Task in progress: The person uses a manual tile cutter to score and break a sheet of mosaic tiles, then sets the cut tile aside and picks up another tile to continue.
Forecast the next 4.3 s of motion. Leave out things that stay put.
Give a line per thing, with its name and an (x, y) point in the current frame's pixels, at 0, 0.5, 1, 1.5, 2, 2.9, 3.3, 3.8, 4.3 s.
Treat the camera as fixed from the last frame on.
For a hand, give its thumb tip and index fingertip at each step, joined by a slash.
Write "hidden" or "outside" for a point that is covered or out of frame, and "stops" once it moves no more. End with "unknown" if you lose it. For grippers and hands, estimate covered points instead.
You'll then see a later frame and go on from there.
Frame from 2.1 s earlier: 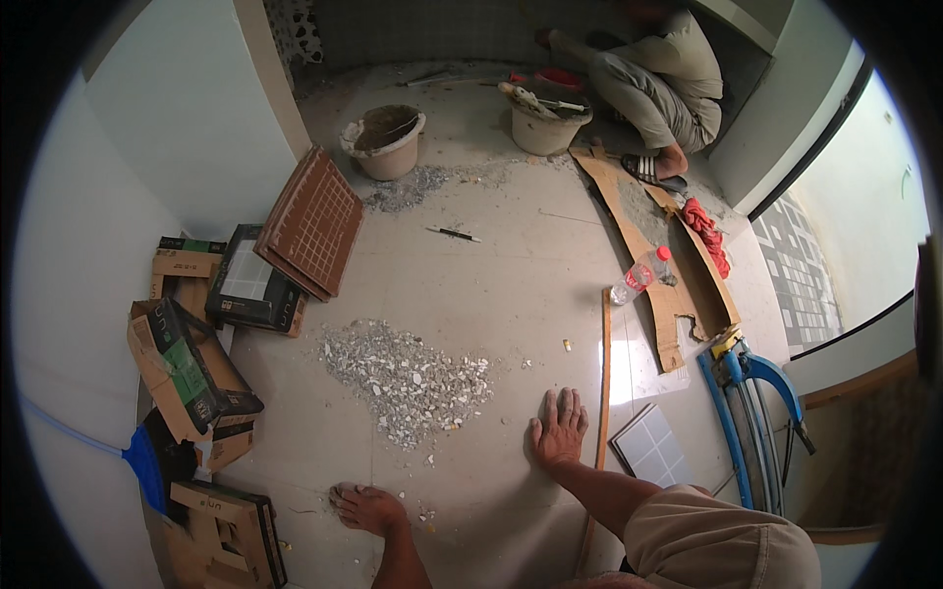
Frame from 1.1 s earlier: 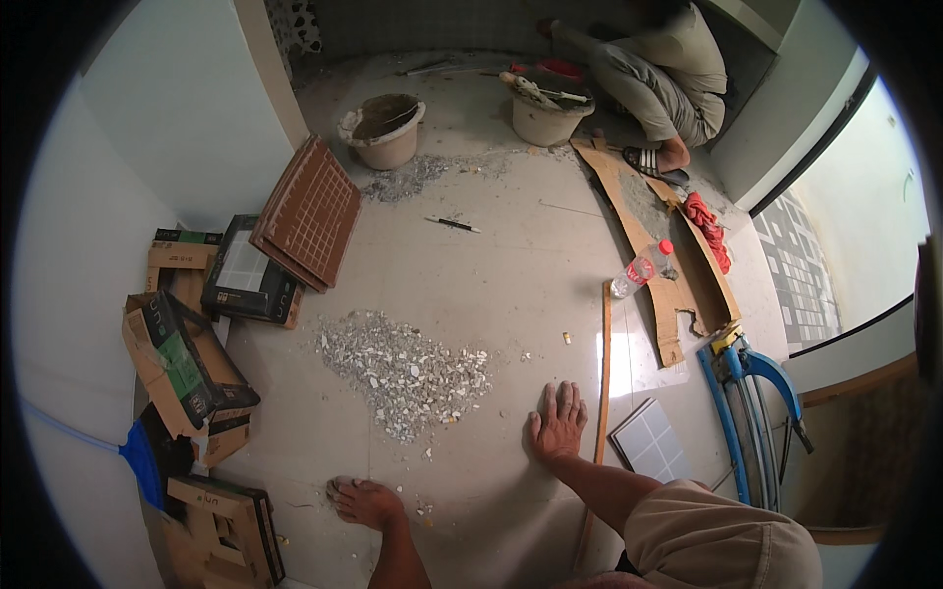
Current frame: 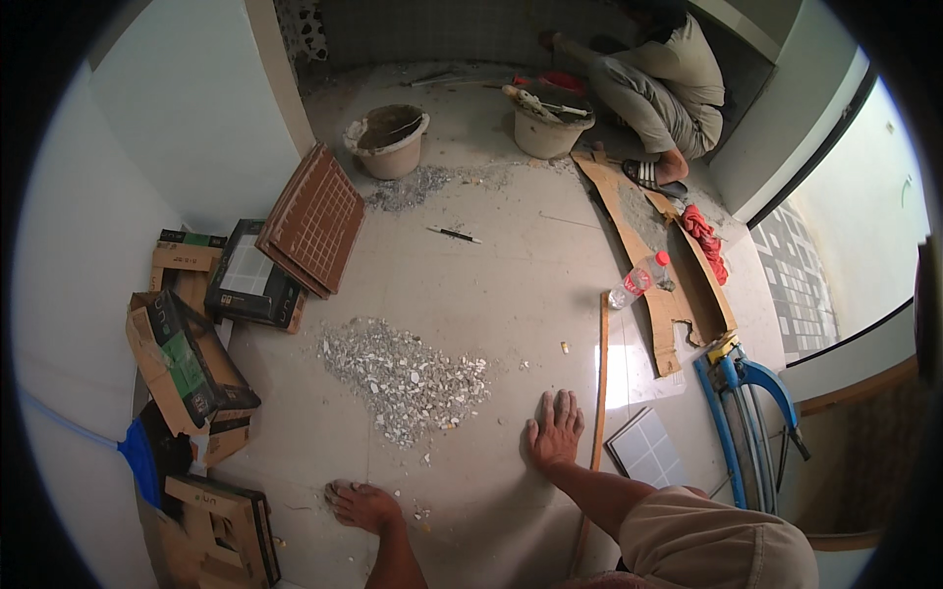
left hand: (356, 487)/(334, 486) (358, 489)/(338, 488) (354, 485)/(335, 485) (351, 486)/(333, 487) (357, 489)/(332, 485) (355, 488)/(329, 486) (358, 488)/(337, 485) (326, 462)/(326, 468) (290, 243)/(257, 221)

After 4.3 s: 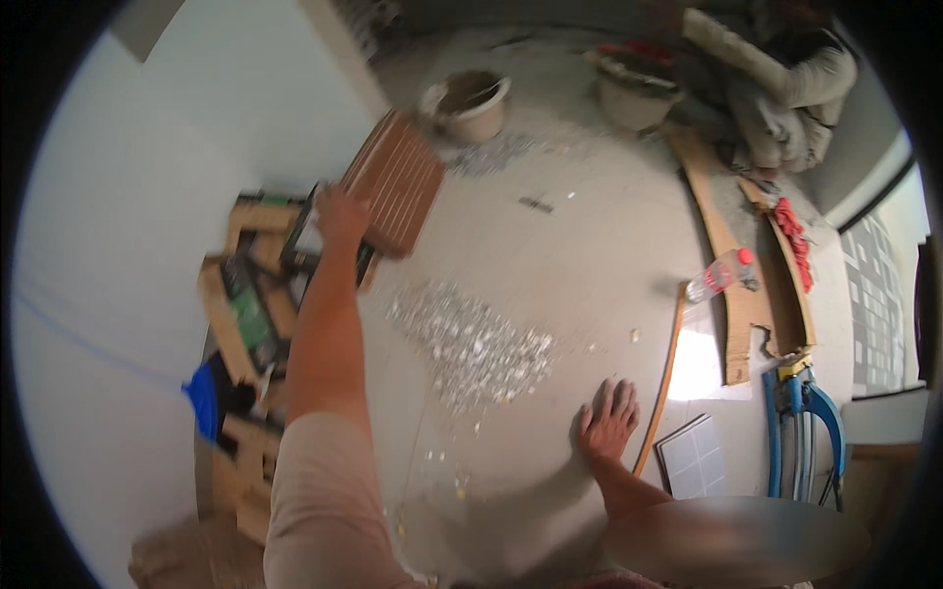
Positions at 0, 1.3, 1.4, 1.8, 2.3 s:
stack of grey grid-pattern tiles with brown backs: (392, 184) (457, 219) (476, 235) (518, 332) (491, 396)
left hand: (362, 207)/(329, 185) (440, 230)/(427, 211) (456, 244)/(449, 218) (468, 370)/(470, 343) (446, 439)/(460, 428)
right hand: (588, 408)/(613, 381) (583, 410)/(607, 384) (582, 408)/(607, 381) (598, 399)/(613, 380) (600, 417)/(604, 403)

